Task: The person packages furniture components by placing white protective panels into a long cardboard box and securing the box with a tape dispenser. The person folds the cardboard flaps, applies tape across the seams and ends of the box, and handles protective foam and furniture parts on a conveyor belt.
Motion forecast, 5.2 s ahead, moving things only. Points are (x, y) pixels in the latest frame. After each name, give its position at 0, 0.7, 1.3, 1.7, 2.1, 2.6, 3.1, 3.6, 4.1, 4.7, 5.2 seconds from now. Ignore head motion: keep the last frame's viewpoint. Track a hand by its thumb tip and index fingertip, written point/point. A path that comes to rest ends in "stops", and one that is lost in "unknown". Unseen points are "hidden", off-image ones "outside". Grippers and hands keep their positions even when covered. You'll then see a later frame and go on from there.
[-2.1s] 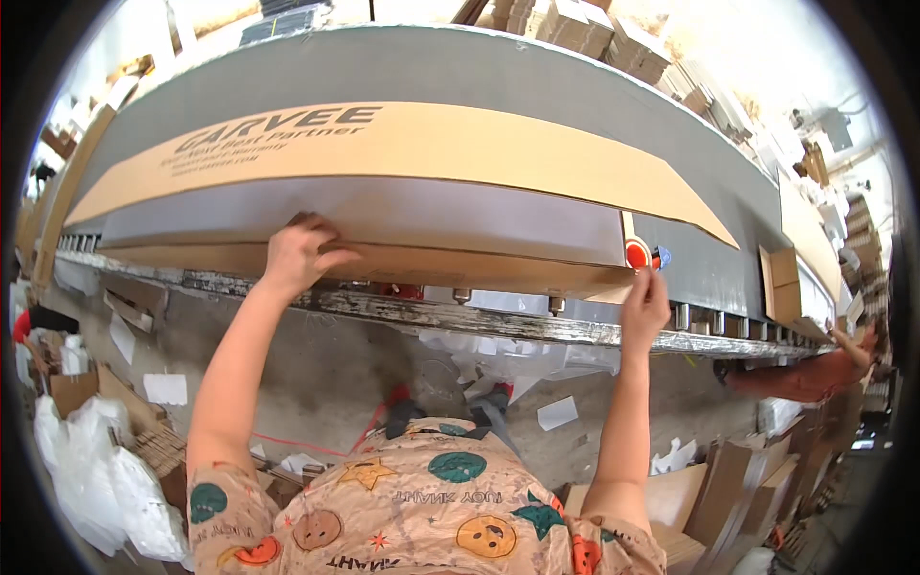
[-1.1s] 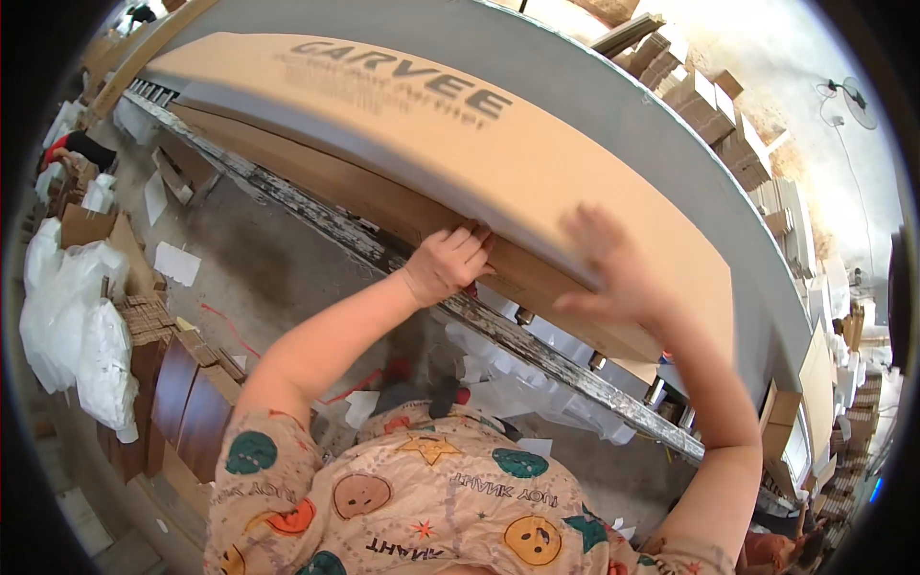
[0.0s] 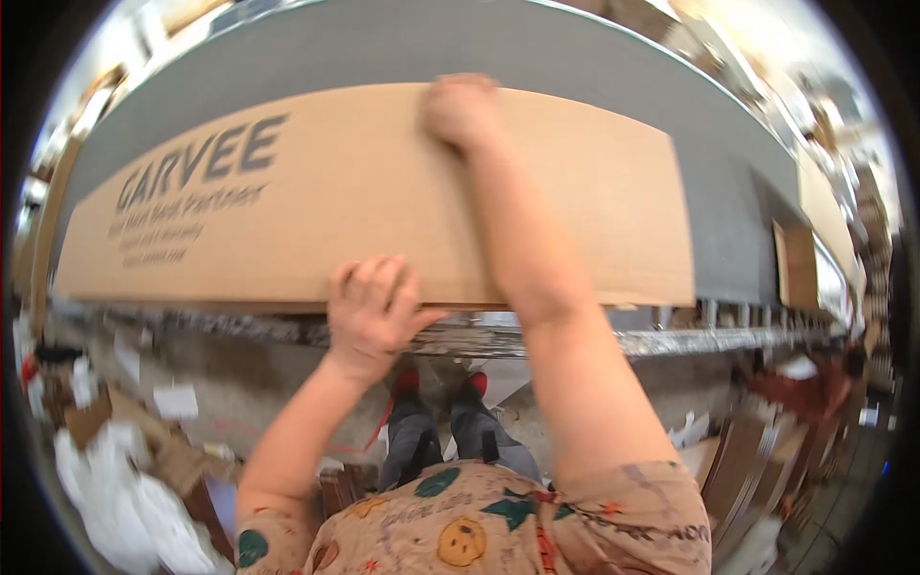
long GARVEE cardboard box: (381, 201) (429, 202) (355, 209) (274, 211) (267, 218) (273, 214) (285, 198) (225, 237) (181, 233) (184, 232) (169, 235)
orange and blue tape dispenser: hidden (602, 294) (557, 427) (530, 446) (437, 289) (451, 385) (468, 343) (423, 333) (427, 339) (377, 406) (305, 412)
left hand: (440, 312)/(423, 264) (423, 295)/(426, 238) (410, 281)/(421, 241) (415, 288)/(426, 256) (407, 288)/(424, 262) (405, 298)/(419, 272) (461, 276)/(499, 210) (209, 284)/(190, 232) (211, 292)/(193, 249) (177, 290)/(166, 269) (175, 296)/(153, 277)
right hand: (447, 94)/(453, 92) (596, 248)/(592, 261) (557, 433)/(561, 408) (559, 459)/(560, 433) (450, 221)/(511, 208) (441, 392)/(479, 363) (441, 314)/(469, 291) (419, 306)/(441, 299) (423, 300)/(436, 301) (382, 420)/(367, 398) (308, 415)/(304, 393)

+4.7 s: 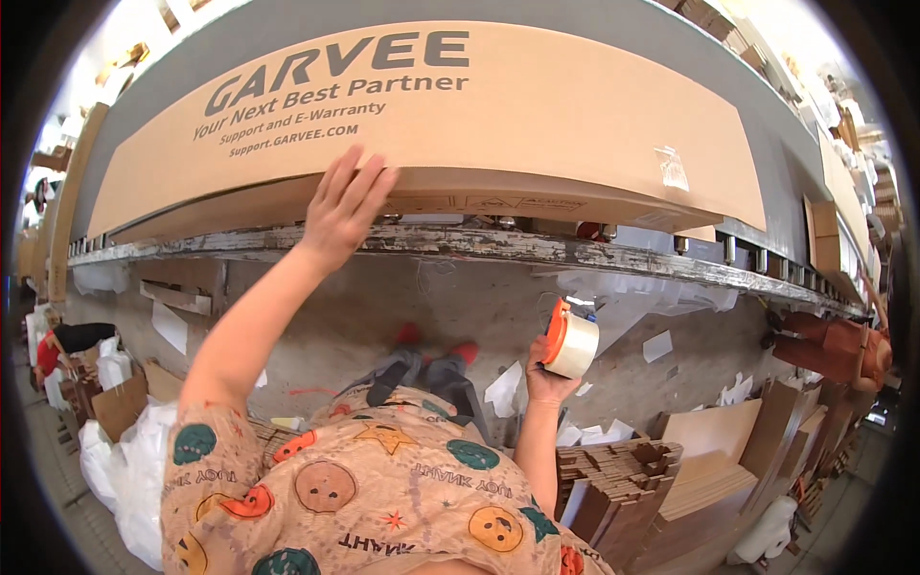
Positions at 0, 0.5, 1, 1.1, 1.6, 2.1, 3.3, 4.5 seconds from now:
long GARVEE cardboard box: (424, 126) (361, 136) (339, 138) (319, 138) (252, 158) (228, 158) (255, 147) (248, 140)
orange and blue tape dispenser: (571, 336) (546, 339) (558, 93) (561, 104) (543, 104) (543, 104) (543, 104) (476, 104)
left hand: (383, 201)/(385, 168) (349, 217)/(327, 187) (350, 191)/(328, 187) (345, 193)/(325, 186) (242, 205)/(229, 192) (234, 206)/(216, 198) (291, 211)/(273, 178) (273, 210)/(264, 167)
right hand: (578, 350)/(563, 329) (575, 333)/(546, 318) (579, 80)/(563, 85) (589, 98)/(583, 81) (333, 205)/(304, 145) (320, 196)/(285, 161) (303, 87)/(313, 70) (480, 101)/(498, 98)

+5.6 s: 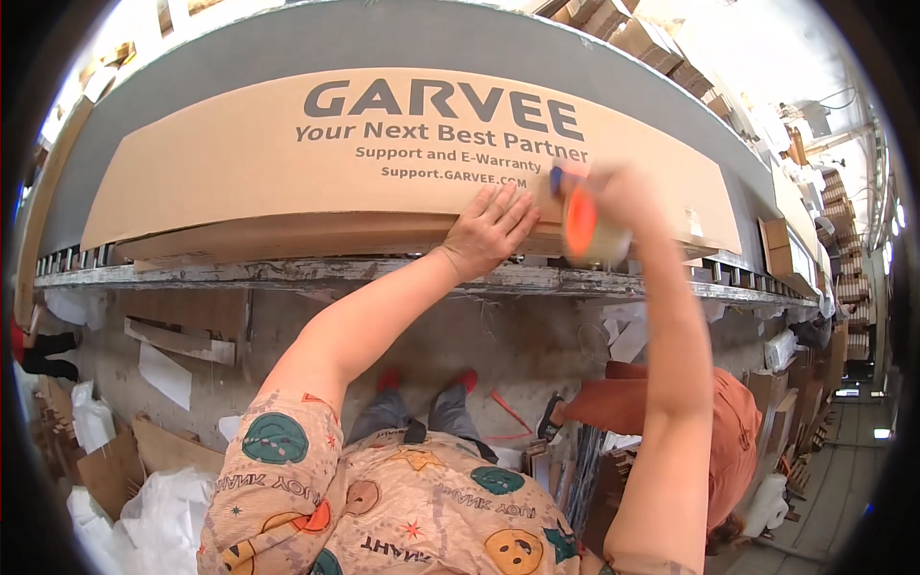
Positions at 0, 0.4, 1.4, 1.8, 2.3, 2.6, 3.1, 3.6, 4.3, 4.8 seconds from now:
long GARVEE cardboard box: (431, 172) (444, 159) (280, 178) (245, 186) (252, 191) (243, 179) (223, 180) (201, 189) (208, 189) (236, 172)
orange and blue tape dispenser: (586, 218) (542, 278) (390, 307) (327, 295) (302, 270) (306, 277) (304, 268) (309, 268) (297, 266) (290, 287)
left hand: (515, 234)/(528, 208) (518, 228)/(529, 202) (267, 234)/(247, 193) (231, 256)/(219, 230) (224, 236)/(211, 223) (197, 243)/(168, 226) (167, 247)/(142, 236) (154, 255)/(137, 243) (176, 261)/(167, 240) (224, 243)/(205, 196)
right hand: (580, 172)/(595, 166) (529, 276)/(553, 259) (372, 294)/(389, 273) (315, 289)/(330, 254) (297, 254)/(302, 225) (299, 264)/(300, 235) (299, 254)/(309, 227) (304, 253)/(314, 228) (291, 242)/(302, 233) (275, 271)/(300, 240)

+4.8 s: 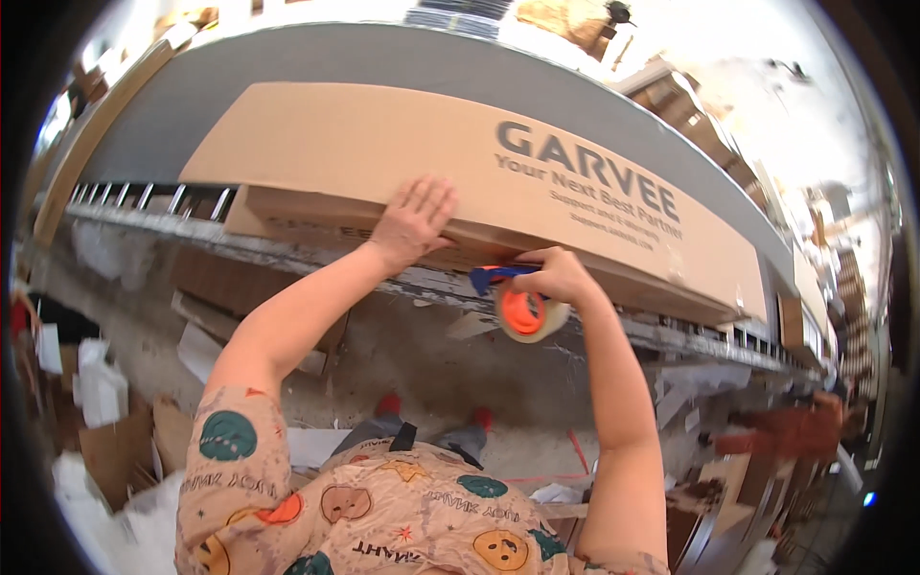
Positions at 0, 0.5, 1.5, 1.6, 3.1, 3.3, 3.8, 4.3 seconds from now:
long GARVEE cardboard box: (496, 187) (465, 183) (456, 180) (443, 175) (267, 164) (274, 164) (239, 160) (253, 159)
orange and blue tape dispenser: (523, 303) (554, 289) (498, 315) (497, 314) (359, 125) (315, 125) stops
left hand: (447, 245)/(457, 193) (498, 253)/(500, 213) (506, 245)/(538, 201) (502, 245)/(534, 200) (237, 221)/(235, 199) (245, 217)/(236, 198) (227, 213)/(224, 192) (234, 199)/(230, 183)
right hand: (516, 286)/(522, 266) (568, 275)/(569, 263) (483, 293)/(476, 275) (489, 293)/(484, 277) (454, 122)/(456, 128) (417, 114)/(425, 86) (250, 199)/(248, 157) (283, 154)/(281, 117)

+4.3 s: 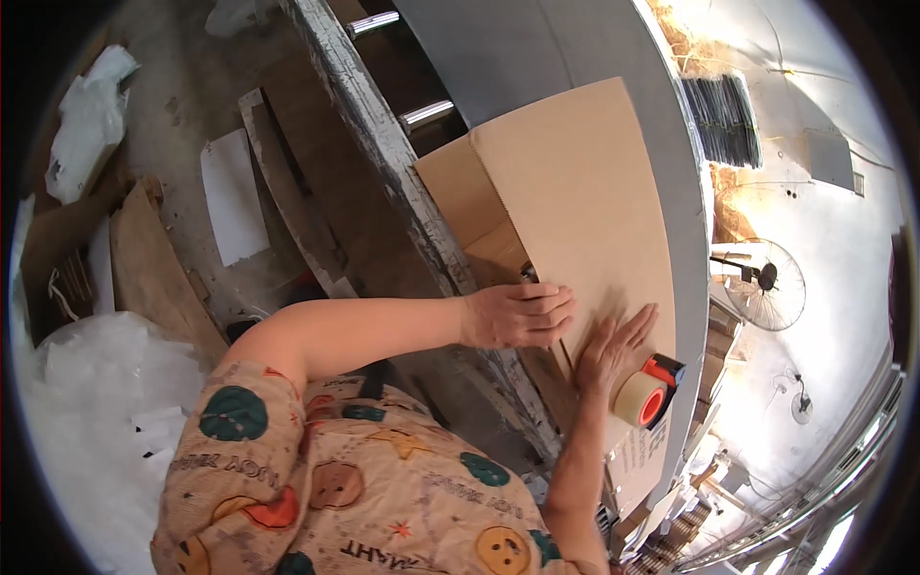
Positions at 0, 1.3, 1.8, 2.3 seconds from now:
long GARVEE cardboard box: (589, 302) (614, 325) (597, 311) (567, 241)
orange and blue tape dispenser: (647, 394) (647, 394) (616, 331) (599, 296)
left hand: (545, 325)/(565, 320) (518, 316)/(558, 300) (488, 275)/(528, 271) (496, 270)/(531, 259)
right hand: (601, 321)/(637, 299) (601, 306)/(623, 294) (623, 346)/(613, 342) (638, 310)/(637, 294)

